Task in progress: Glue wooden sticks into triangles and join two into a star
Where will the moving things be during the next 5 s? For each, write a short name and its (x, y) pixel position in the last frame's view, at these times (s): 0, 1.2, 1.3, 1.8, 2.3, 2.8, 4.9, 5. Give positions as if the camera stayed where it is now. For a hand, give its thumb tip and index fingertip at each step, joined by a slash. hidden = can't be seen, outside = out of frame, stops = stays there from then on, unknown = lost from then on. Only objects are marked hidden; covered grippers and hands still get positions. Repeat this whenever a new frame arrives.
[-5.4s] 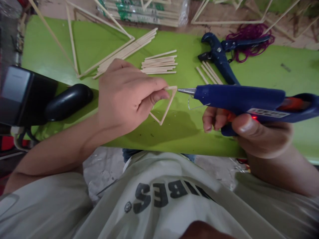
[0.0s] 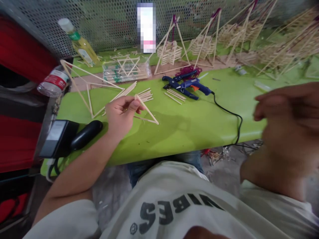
small wooden stick triangle: (144, 112) (154, 115) (154, 116) (158, 112) (159, 104) (158, 102) (162, 72) (164, 69)
six-pointed wooden stick star: (128, 66) (128, 66) (128, 66) (128, 66) (128, 66) (128, 66) hidden (134, 69)
left hand: (143, 100)/(142, 105) (157, 115)/(154, 117) (157, 117)/(154, 117) (152, 118)/(156, 110) (150, 114)/(150, 102) (148, 105)/(144, 109) unknown
right hand: (271, 154)/(263, 135) (157, 118)/(159, 119) (158, 118)/(159, 119) (157, 110)/(163, 111) (161, 96)/(167, 103) (161, 94)/(165, 103) (173, 87)/(172, 96) (176, 83)/(174, 92)

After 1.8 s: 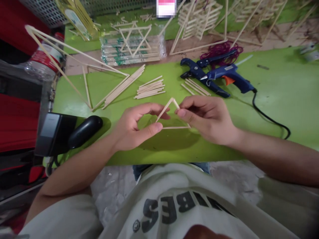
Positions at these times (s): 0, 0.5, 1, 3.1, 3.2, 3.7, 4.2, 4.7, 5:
small wooden stick triangle: (172, 118) (175, 105) (174, 102) (190, 54) (196, 47) (220, 17) (182, 59) (165, 106) (167, 108)
six-pointed wooden stick star: (135, 39) (135, 39) (135, 39) hidden (141, 44) (163, 97) (169, 114) stops
left hand: (163, 125)/(169, 112) (160, 117)/(161, 99) (158, 103)/(153, 108) unknown
right hand: (172, 118)/(179, 116) (182, 97)/(186, 104) (182, 94)/(183, 103) (207, 85)/(197, 95) (215, 78)/(201, 89) (227, 55)/(214, 75) (197, 80)/(196, 91) (176, 112)/(185, 116) (177, 113)/(186, 117)

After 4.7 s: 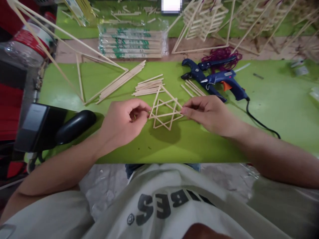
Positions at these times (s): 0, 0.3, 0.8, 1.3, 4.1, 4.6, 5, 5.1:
blue hot glue gun: (226, 79) (226, 79) (226, 79) (226, 79) (232, 68) hidden hidden hidden
small wooden stick triangle: (164, 106) (165, 108) (164, 113) (165, 113) (167, 111) stops
left hand: (145, 113)/(150, 114) (153, 117)/(152, 113) (155, 118)/(156, 115) (157, 126)/(159, 119) (154, 121)/(157, 117) (155, 121)/(156, 117) (158, 122)/(157, 114) (158, 122)/(159, 113)
right hand: (175, 113)/(183, 117) (175, 114)/(183, 119) (181, 116)/(181, 121) (183, 114)/(182, 119) (231, 83)/(231, 92) unknown

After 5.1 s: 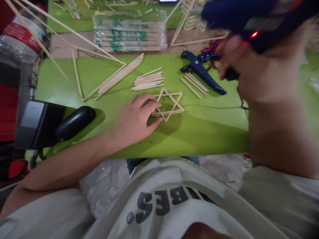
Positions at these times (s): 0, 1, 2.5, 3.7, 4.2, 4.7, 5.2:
blue hot glue gun: hidden (193, 71) (250, 37) (251, 46) (230, 51) (215, 71) (196, 79)
left hand: (158, 116)/(159, 107) (153, 101)/(153, 91) (146, 107)/(135, 111) unknown

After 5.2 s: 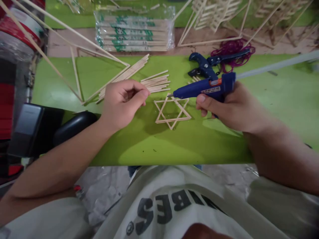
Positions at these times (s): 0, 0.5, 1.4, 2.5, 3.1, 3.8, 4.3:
blue hot glue gun: (212, 89) (210, 90) (205, 93) (205, 93) (206, 93) (210, 92) (206, 94)
left hand: (147, 89)/(149, 97) (139, 81)/(144, 87) (140, 84)/(145, 88) stops

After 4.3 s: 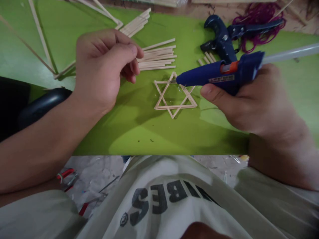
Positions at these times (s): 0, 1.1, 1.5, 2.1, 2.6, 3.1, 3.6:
blue hot glue gun: (224, 74) (262, 63) (258, 66) (241, 70) stops
left hand: (133, 53)/(142, 57) (144, 54)/(146, 61) (149, 54)/(146, 61) (149, 58)/(148, 61) (145, 58)/(148, 61) (144, 57)/(148, 62) (143, 58)/(149, 62)
right hand: (203, 82)/(205, 93) (227, 77)/(219, 77) (225, 81)/(217, 84) (215, 84)/(216, 90) (213, 83)/(219, 91) (211, 85)/(229, 94) (213, 85)/(231, 95)

